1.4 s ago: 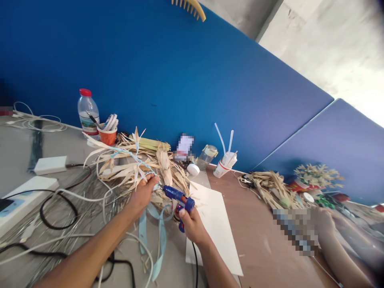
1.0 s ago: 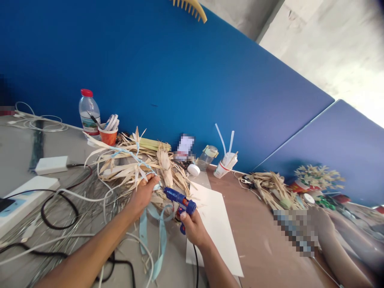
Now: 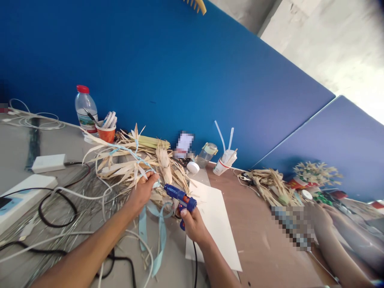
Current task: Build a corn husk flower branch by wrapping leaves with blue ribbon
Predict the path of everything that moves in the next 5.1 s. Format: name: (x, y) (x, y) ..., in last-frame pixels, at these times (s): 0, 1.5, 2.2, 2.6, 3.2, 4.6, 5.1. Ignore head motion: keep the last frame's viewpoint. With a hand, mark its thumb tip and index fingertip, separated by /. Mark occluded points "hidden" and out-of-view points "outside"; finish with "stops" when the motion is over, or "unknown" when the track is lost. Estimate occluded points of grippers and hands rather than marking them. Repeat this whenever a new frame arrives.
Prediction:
blue hot glue gun: (181, 198) (181, 200) (203, 204) (204, 209) stops
corn husk flower branch: (127, 150) (126, 150) (125, 152) (130, 152) (137, 153) (139, 151) (130, 144)
left hand: (159, 175)/(157, 179) (158, 175)/(157, 179) (160, 175)/(159, 180) (165, 178)/(162, 181) (167, 181)/(165, 184) (165, 178)/(162, 181) (157, 172)/(154, 175)
right hand: (180, 208)/(179, 216) (180, 209)/(179, 217) (202, 209)/(205, 205) (199, 195)/(194, 192) (168, 190)/(167, 195) (190, 176)/(190, 182) (186, 213)/(167, 208)

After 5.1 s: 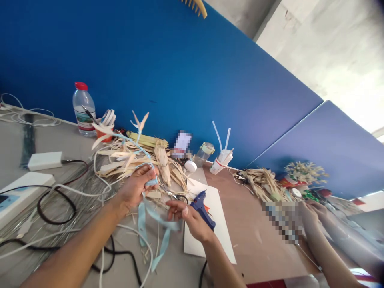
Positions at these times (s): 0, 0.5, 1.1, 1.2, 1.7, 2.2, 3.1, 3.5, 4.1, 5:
corn husk flower branch: (131, 143) (122, 147) (151, 156) (159, 156) (171, 158) (177, 161) (180, 162) (181, 162) (188, 163) (186, 160)
light blue ribbon: (166, 225) (142, 232) (155, 228) (156, 228) (154, 231) (153, 239) (151, 244) (151, 244) (150, 244) (147, 240)
left hand: (157, 171)/(154, 173) (150, 163)/(148, 166) (171, 181)/(168, 185) (175, 186)/(172, 189) (177, 191)/(176, 195) (175, 197)/(173, 201) (175, 198)/(171, 201) (174, 197)/(170, 200) (175, 198)/(174, 200) (173, 190)/(171, 193)
right hand: (186, 209)/(166, 205) outside/(181, 277) (178, 175)/(171, 178) (180, 174)/(172, 177) (174, 181)/(175, 182) (176, 179)/(180, 184) (173, 181)/(177, 183) (172, 178)/(176, 182) (176, 183)/(181, 188) (173, 184)/(169, 183)

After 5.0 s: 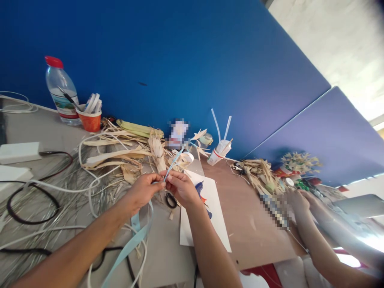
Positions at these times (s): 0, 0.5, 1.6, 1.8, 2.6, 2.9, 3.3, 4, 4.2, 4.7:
corn husk flower branch: (182, 150) (190, 156) (179, 157) (179, 157) (183, 151) (179, 153) (167, 156) (143, 144) (143, 147) (103, 164)
light blue ribbon: (139, 237) (133, 232) (134, 235) (135, 235) (131, 236) (131, 235) (133, 233) (135, 222) (134, 220) (128, 216)
left hand: (167, 183)/(166, 186) (171, 185)/(170, 188) (172, 189)/(164, 194) (172, 190)/(164, 196) (170, 186)/(165, 191) (169, 186)/(166, 189) (169, 186)/(166, 187) (155, 169)/(155, 172) (158, 170)/(158, 173) (144, 157)/(145, 154)
right hand: (167, 177)/(163, 176) (166, 177)/(172, 182) (170, 181)/(172, 188) (171, 183)/(173, 190) (169, 178)/(165, 181) (169, 180)/(163, 181) (166, 180)/(164, 186) (155, 175)/(151, 178) (158, 180)/(155, 175) (199, 172)/(194, 170)

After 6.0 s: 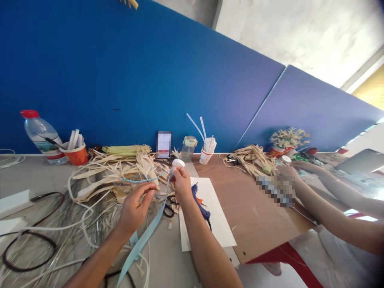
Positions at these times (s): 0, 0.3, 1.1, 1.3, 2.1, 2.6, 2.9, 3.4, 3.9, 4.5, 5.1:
corn husk flower branch: (127, 181) (117, 186) (163, 214) (186, 215) (139, 233) (127, 238) (125, 235) (128, 240) (126, 242) (130, 239) (123, 242)
light blue ribbon: (148, 232) (155, 234) (143, 234) (151, 230) (160, 216) (157, 224) (152, 226) (152, 226) (147, 219) (150, 215) (146, 213)
black-handled scissors: (170, 206) (170, 206) (170, 206) (170, 206) (170, 206) (170, 206) (170, 206) (164, 206) (188, 200) (182, 184) (168, 187)
left hand: (156, 194)/(154, 185) (150, 185)/(150, 178) (92, 121)/(100, 125) (103, 141)/(105, 139) (153, 190)/(154, 184) (144, 188)/(145, 182) (138, 186)/(141, 177) (139, 187)/(142, 181) (136, 183)/(140, 178) (136, 183)/(140, 176) (135, 185)/(139, 181)
right hand: (172, 168)/(172, 171) (167, 171)/(167, 174) (181, 165)/(183, 170) (171, 169)/(172, 173) (154, 188)/(153, 183) (163, 186)/(159, 180) (169, 189)/(168, 188) (168, 211)/(167, 199) (188, 207)/(184, 197) (198, 171)/(175, 181) (181, 172)/(161, 185)

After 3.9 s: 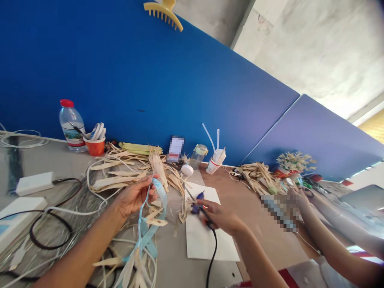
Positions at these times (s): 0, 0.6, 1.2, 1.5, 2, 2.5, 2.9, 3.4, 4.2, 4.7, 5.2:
corn husk flower branch: (139, 237) (142, 234) (138, 236) (138, 241) (137, 244) (140, 235) (142, 234) (144, 229) (146, 232) (147, 231) (152, 232)
light blue ribbon: (160, 218) (163, 214) (159, 211) (144, 235) (144, 241) (142, 238) stops
black-handled scissors: (199, 206) (201, 189) (185, 190) (170, 198) (164, 199) (204, 175) (171, 187) (190, 170) (180, 211) (167, 212) (164, 212)
left hand: (152, 181)/(157, 176) (152, 181)/(156, 175) (153, 182)/(156, 179) (155, 188)/(158, 185) (155, 193)/(156, 194) (151, 182)/(150, 182) (154, 185)/(154, 183) (155, 180)/(159, 177) (156, 185)/(162, 177) (157, 182)/(164, 177) (160, 186)/(162, 177)
right hand: (200, 212)/(194, 202) (217, 179)/(193, 185) (196, 177)/(178, 187) (182, 185)/(161, 192) (173, 183)/(147, 194) (205, 181)/(200, 165) (163, 194)/(166, 177) (186, 177)/(189, 166) (180, 219)/(169, 216) (163, 221)/(158, 218) (157, 219)/(155, 213)

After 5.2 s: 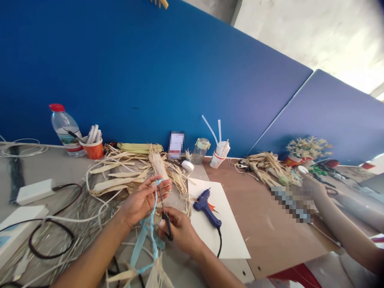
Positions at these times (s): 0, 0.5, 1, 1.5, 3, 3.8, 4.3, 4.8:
left hand: (158, 187)/(161, 177) (159, 187)/(163, 178) (157, 182)/(159, 180) (155, 187)/(156, 181) (157, 184)/(160, 177) (158, 184)/(154, 182) (158, 182)/(154, 182) (156, 179)/(155, 180)
right hand: (157, 222)/(156, 215) (156, 221)/(155, 214) (156, 222)/(154, 217) (157, 225)/(153, 220) (158, 224)/(152, 222) (159, 221)/(154, 223) (161, 219)/(156, 226) (165, 203)/(155, 219)

